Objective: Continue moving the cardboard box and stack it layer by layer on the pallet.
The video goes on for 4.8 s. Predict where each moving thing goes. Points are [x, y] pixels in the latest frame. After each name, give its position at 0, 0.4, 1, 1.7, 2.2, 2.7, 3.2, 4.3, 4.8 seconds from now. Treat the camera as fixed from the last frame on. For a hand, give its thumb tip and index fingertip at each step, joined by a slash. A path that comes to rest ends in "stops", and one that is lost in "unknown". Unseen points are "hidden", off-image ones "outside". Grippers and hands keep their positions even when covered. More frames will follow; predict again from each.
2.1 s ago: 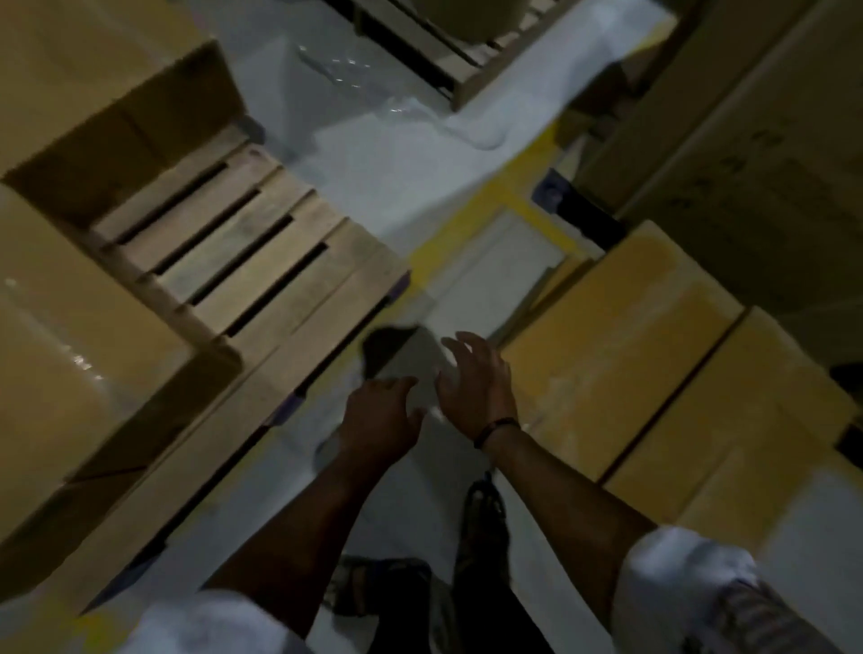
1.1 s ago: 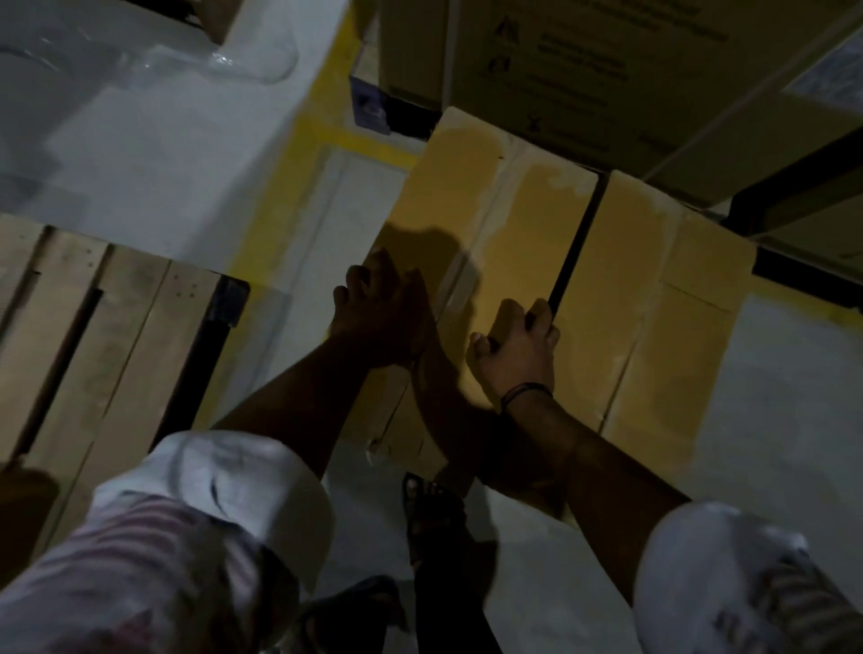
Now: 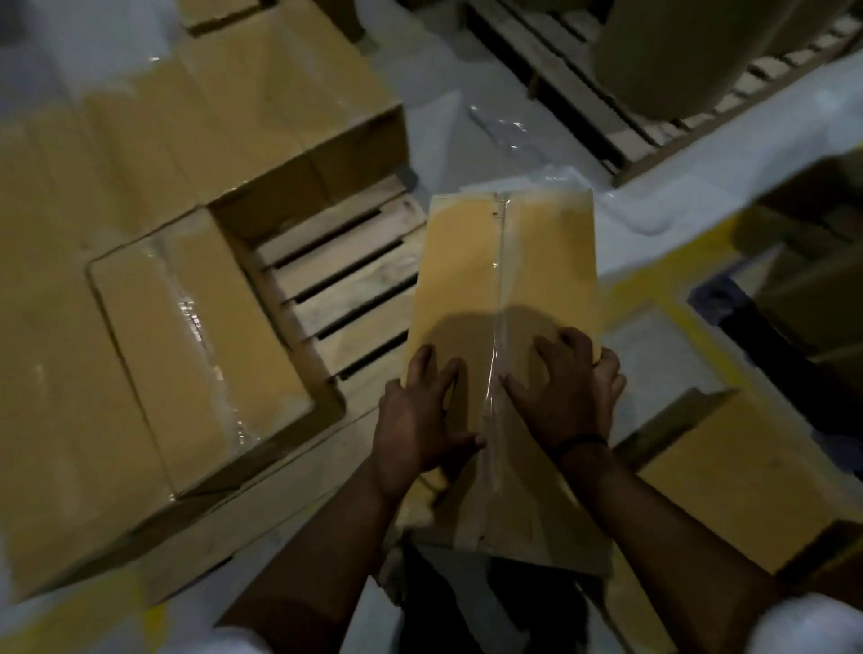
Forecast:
taped brown cardboard box: [503, 378] [358, 309] [316, 273] [319, 271] [322, 279] [321, 279] [317, 272] [310, 263] [313, 265]
left hand: [476, 436]/[445, 354] [344, 369]/[302, 307] [325, 319]/[272, 281] [354, 368]/[308, 321] [340, 407]/[311, 355] [332, 406]/[310, 354] [323, 396]/[303, 355] [320, 386]/[303, 356] [329, 389]/[305, 359]
right hand: [494, 375]/[527, 345] [345, 312]/[370, 276] [317, 277]/[325, 244] [371, 325]/[358, 286] [400, 372]/[388, 341] [405, 363]/[388, 341] [395, 355]/[380, 326] [340, 375]/[348, 328] [331, 378]/[346, 333]

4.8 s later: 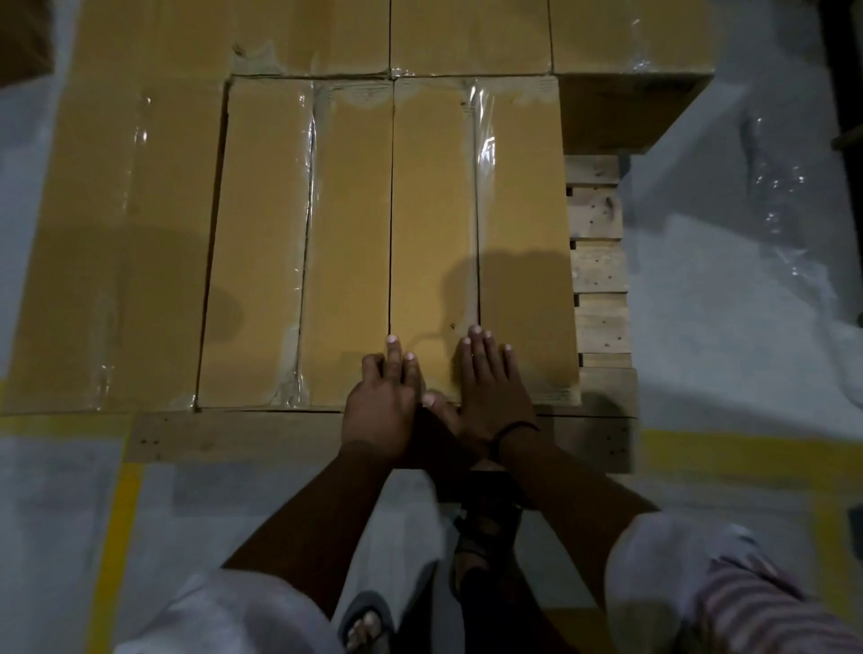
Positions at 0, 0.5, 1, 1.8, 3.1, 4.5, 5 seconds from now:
taped brown cardboard box with patched flap: hidden outside outside outside hidden [758, 283] [692, 244]
left hand: [414, 403]/[407, 349] [432, 494]/[430, 434] outside outside unknown
right hand: [427, 400]/[469, 345] [446, 499]/[490, 443] outside outside unknown

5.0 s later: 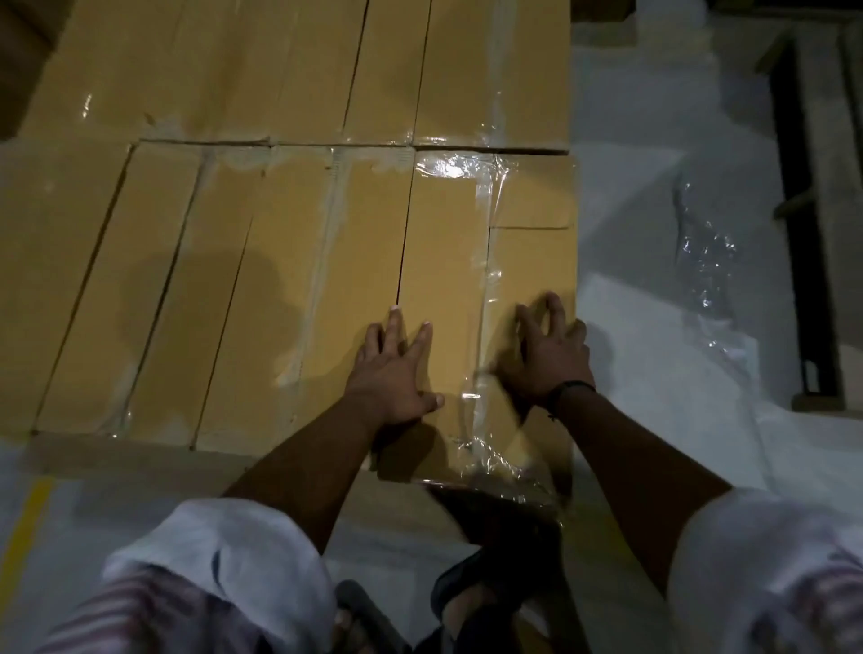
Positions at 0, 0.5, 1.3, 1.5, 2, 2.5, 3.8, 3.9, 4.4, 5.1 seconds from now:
left hand: [445, 399]/[425, 320] [414, 491]/[417, 366] [404, 476]/[411, 364] [406, 477]/[411, 364] [410, 478]/[411, 363] [420, 464]/[411, 355] unknown
right hand: [493, 366]/[520, 309] [468, 499]/[514, 421] [477, 491]/[505, 413] [475, 491]/[504, 411] [492, 442]/[545, 404] [511, 452]/[547, 404] unknown

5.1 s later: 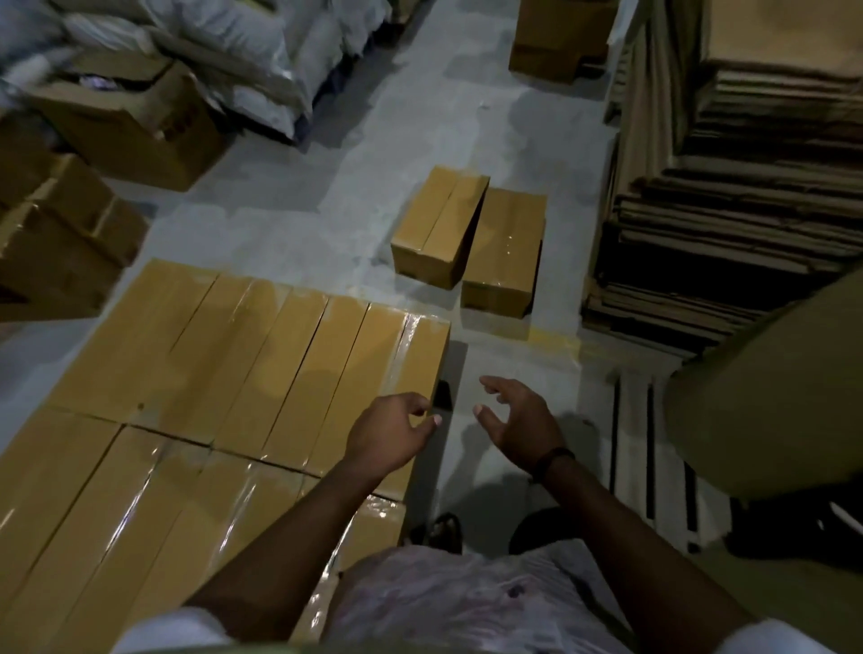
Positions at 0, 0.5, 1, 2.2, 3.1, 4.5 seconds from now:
taped brown cardboard box: [506, 247] [506, 247] [506, 247] [510, 243] [469, 114] [370, 294]
left hand: [438, 417]/[432, 406] [493, 257]/[485, 259] [495, 168]/[487, 173] [503, 232]/[489, 226] [460, 84]/[438, 76] [393, 248]/[393, 290]
right hand: [477, 411]/[483, 383] [523, 240]/[522, 228] [516, 158]/[512, 151] [519, 231]/[535, 225] [467, 83]/[477, 73] [380, 242]/[333, 265]

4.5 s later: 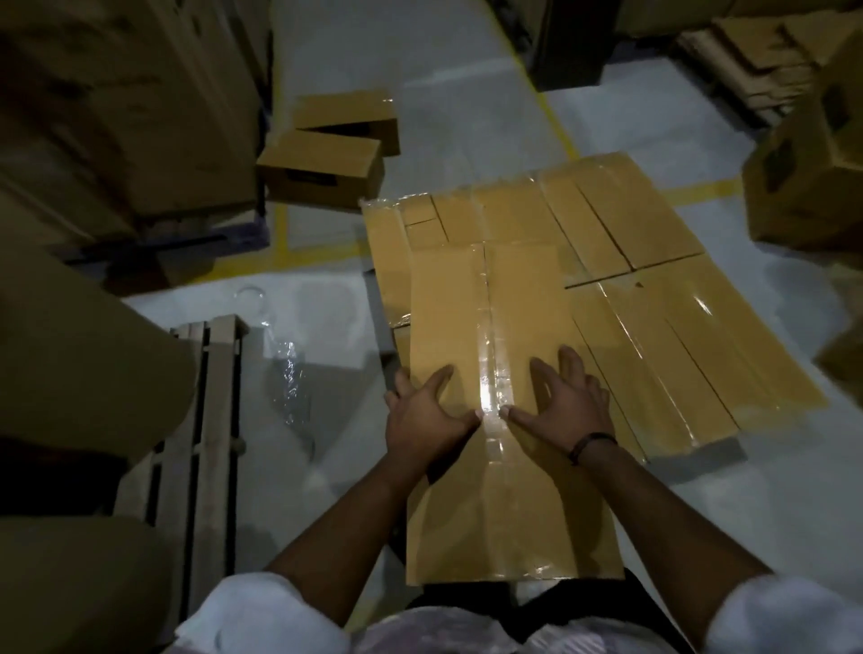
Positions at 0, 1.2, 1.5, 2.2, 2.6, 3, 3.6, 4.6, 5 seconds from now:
taped brown cardboard box: [496, 405] [462, 403] [465, 408] [474, 387] [473, 391] stops
left hand: [478, 409]/[446, 365] [483, 495]/[439, 464] [488, 554]/[450, 492] [481, 531]/[455, 476] [480, 542]/[454, 485] [470, 536]/[448, 483] [482, 539]/[458, 491] [589, 507]/[561, 472] [589, 423]/[568, 400]
right hand: [500, 412]/[530, 361] [530, 496]/[519, 452] [541, 530]/[528, 478] [550, 494]/[530, 472] [555, 507]/[532, 483] [543, 500]/[526, 478] [543, 496]/[532, 477] [628, 473]/[613, 438] [618, 391]/[606, 369]

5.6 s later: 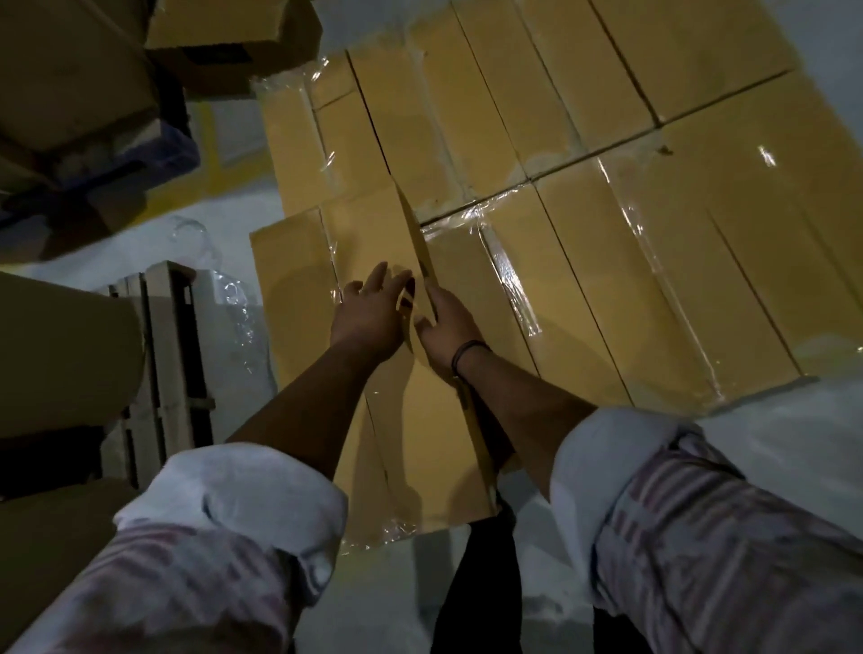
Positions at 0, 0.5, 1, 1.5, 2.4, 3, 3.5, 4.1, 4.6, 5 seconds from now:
taped brown cardboard box: [367, 364] [356, 365] [355, 364] [354, 361] [354, 313] stops
left hand: [402, 313]/[405, 270] [410, 335]/[400, 279] [411, 336]/[398, 280] [410, 394]/[382, 353] outside outside outside outside outside unknown
right hand: [419, 321]/[423, 280] [417, 333]/[416, 275] [421, 335]/[413, 276] [428, 384]/[400, 339] outside outside outside outside outside unknown

